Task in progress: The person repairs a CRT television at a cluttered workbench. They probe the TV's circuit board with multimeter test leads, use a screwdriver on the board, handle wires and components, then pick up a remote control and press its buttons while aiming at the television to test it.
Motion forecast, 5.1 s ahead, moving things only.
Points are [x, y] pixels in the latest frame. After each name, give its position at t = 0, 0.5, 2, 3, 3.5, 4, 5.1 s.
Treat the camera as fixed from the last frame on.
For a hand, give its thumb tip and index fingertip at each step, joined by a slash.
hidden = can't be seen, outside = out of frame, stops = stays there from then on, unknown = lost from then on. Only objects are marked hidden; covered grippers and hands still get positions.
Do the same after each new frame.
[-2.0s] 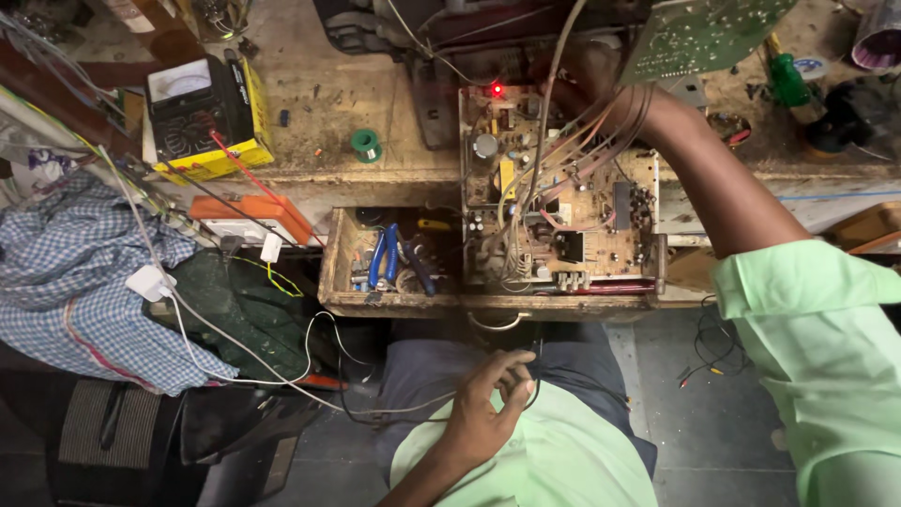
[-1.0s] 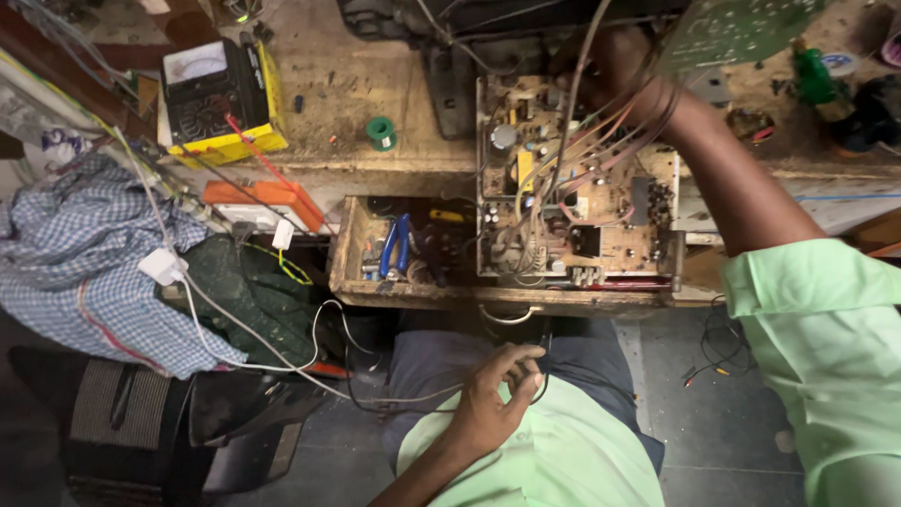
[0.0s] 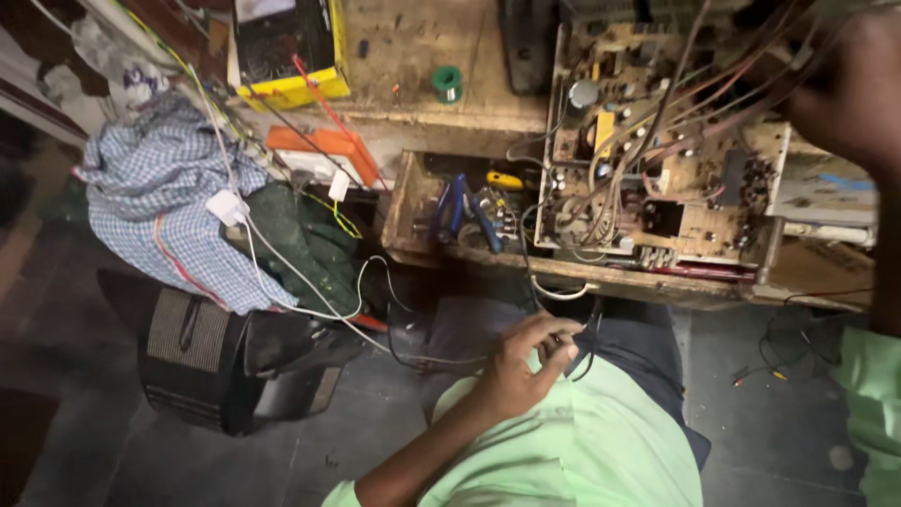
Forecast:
black AV cable with yellow and red plugs: [588, 349] [577, 355] [705, 360] [631, 330] [631, 318] [632, 309] [632, 310]
left hand: [571, 353]/[577, 332] [467, 353]/[479, 342] [545, 375]/[539, 331] [616, 326]/[620, 300] [628, 315]/[625, 267] [621, 316]/[620, 269] [625, 326]/[619, 273]
right hand: [734, 80]/[741, 54] [747, 380]/[730, 358] [712, 382]/[705, 352] [629, 326]/[633, 319] [625, 316]/[631, 310] [625, 305]/[637, 308] [661, 332]/[668, 321]

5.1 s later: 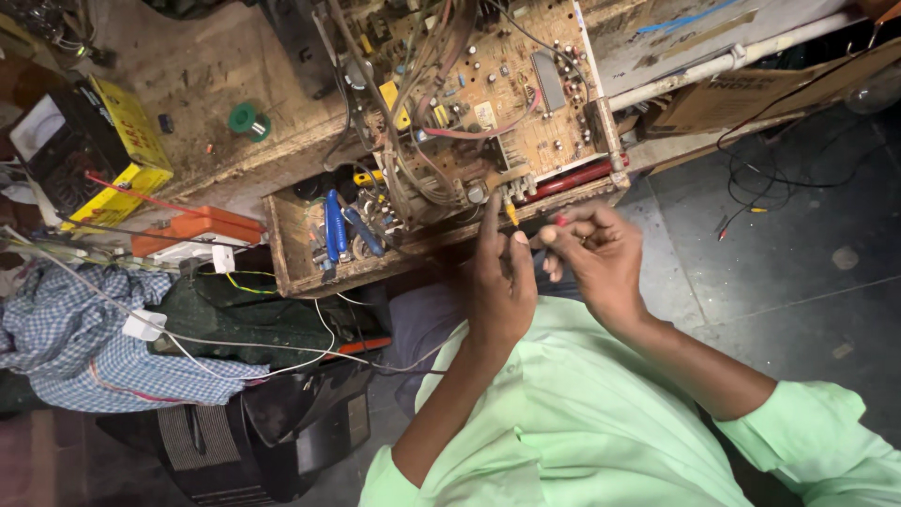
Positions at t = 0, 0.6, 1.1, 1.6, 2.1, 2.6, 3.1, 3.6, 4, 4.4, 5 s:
black AV cable with yellow and red plugs: [528, 218] [522, 217] [524, 208] [523, 205] [523, 209] [518, 206] [514, 199] [515, 202] [513, 200] [517, 196] [519, 195]
left hand: [518, 239]/[493, 194] [523, 235]/[500, 192] [522, 223]/[517, 180] [523, 222]/[515, 177] [518, 235]/[508, 198] [519, 218]/[514, 230] [516, 210]/[510, 228] [518, 217]/[508, 224] [516, 214]/[509, 223] [517, 211]/[508, 216] [520, 211]/[512, 213]
right hand: [552, 228]/[557, 215] [534, 227]/[535, 223] [530, 219]/[530, 215] [528, 213]/[527, 212] [533, 214]/[532, 209] [540, 210]/[541, 206] [550, 198]/[551, 188] outside outside outside outside

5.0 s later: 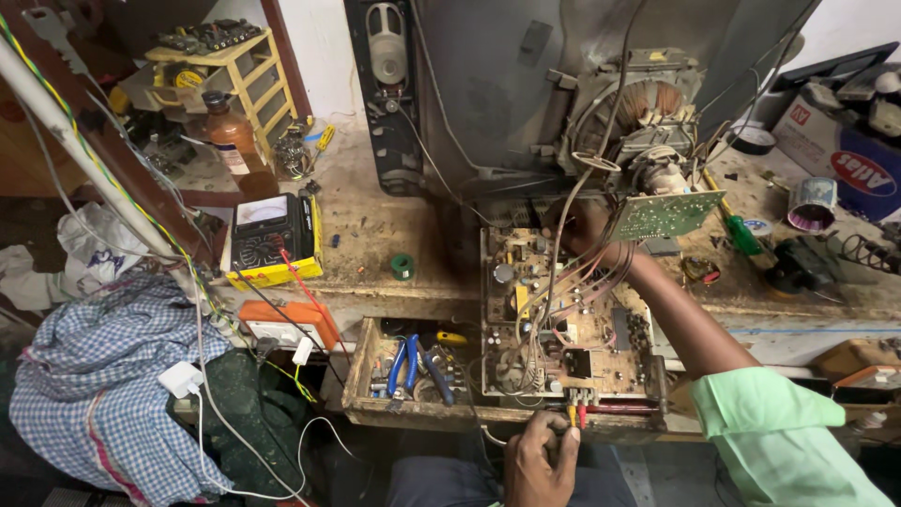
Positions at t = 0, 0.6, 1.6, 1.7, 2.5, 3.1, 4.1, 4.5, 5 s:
right hand: [544, 231]/[548, 222] [546, 230]/[549, 223] [543, 231]/[550, 224] [544, 231]/[552, 225] [545, 232]/[550, 223] [542, 233]/[551, 226] [555, 231]/[547, 218] [567, 226]/[556, 216] [559, 227]/[553, 222]

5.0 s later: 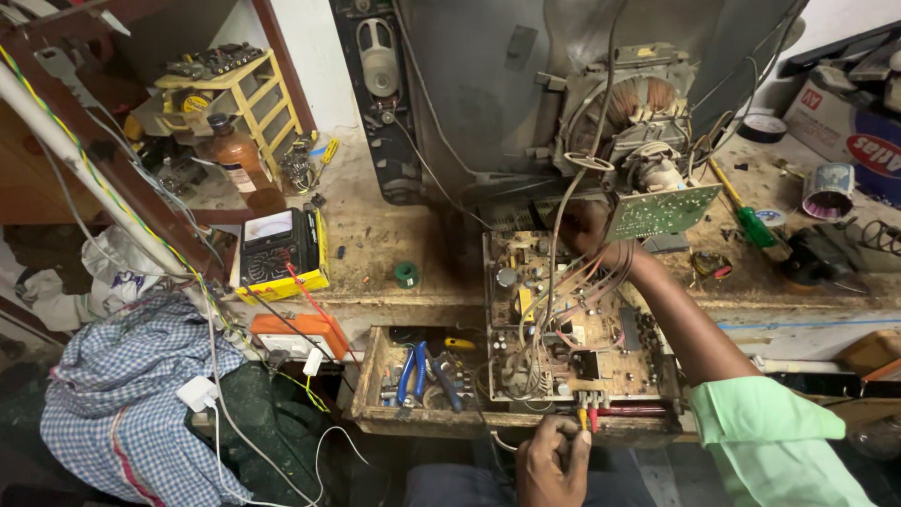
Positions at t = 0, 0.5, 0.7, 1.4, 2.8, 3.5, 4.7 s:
right hand: [562, 229]/[555, 224] [565, 229]/[551, 223] [577, 246]/[576, 226] [629, 252]/[624, 226] [655, 293]/[645, 281] [643, 303]/[623, 281] [639, 296]/[627, 284]

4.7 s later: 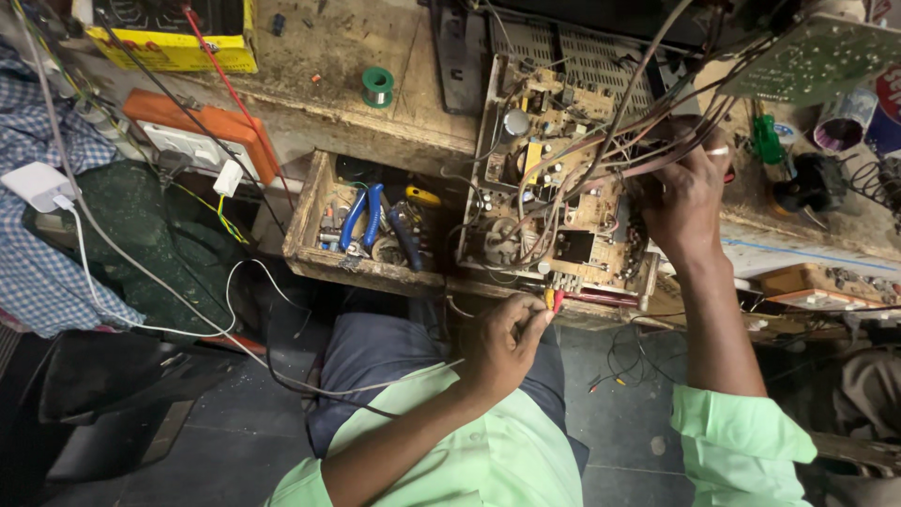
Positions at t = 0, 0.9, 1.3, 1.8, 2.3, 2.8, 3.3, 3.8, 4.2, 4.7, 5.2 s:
black AV cable with yellow and red plugs: [553, 300] [547, 294] [554, 300] [554, 300] [554, 300] [554, 300] [555, 303] [591, 305] [602, 304] [616, 293] [591, 302]
left hand: [549, 312]/[543, 314] [540, 308]/[534, 308] [534, 325]/[531, 322] [466, 321]/[460, 318] [420, 266]/[415, 253] [498, 328]/[490, 309] [510, 334]/[499, 291] [472, 330]/[470, 317] [455, 299]/[449, 281] [454, 286]/[453, 274] [421, 215]/[428, 194]
right hand: [638, 180]/[635, 164] [661, 206]/[670, 176] [662, 311]/[664, 316] [513, 413]/[516, 390] [584, 354]/[587, 344] [562, 334]/[560, 314] [568, 311]/[555, 306] [620, 336]/[600, 314] [635, 331]/[606, 303] [655, 317]/[623, 301] [626, 323]/[600, 304]

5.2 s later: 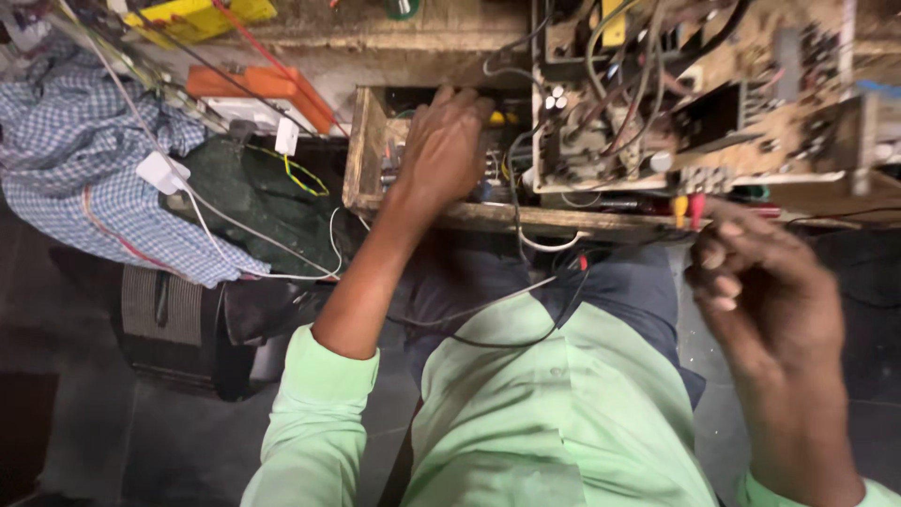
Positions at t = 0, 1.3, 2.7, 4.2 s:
black AV cable with yellow and red plugs: [688, 210] [655, 221] [641, 223] [641, 223]
yellow-handled screwdriver: [498, 117] [301, 237] [501, 359] [507, 368]
left hand: [479, 133]/[485, 107] [291, 248]/[292, 219] [494, 386]/[489, 360] [497, 327]/[516, 327]
right hand: [741, 232]/[705, 211] [682, 248]/[666, 223] [533, 292]/[521, 299] [520, 288]/[514, 296]

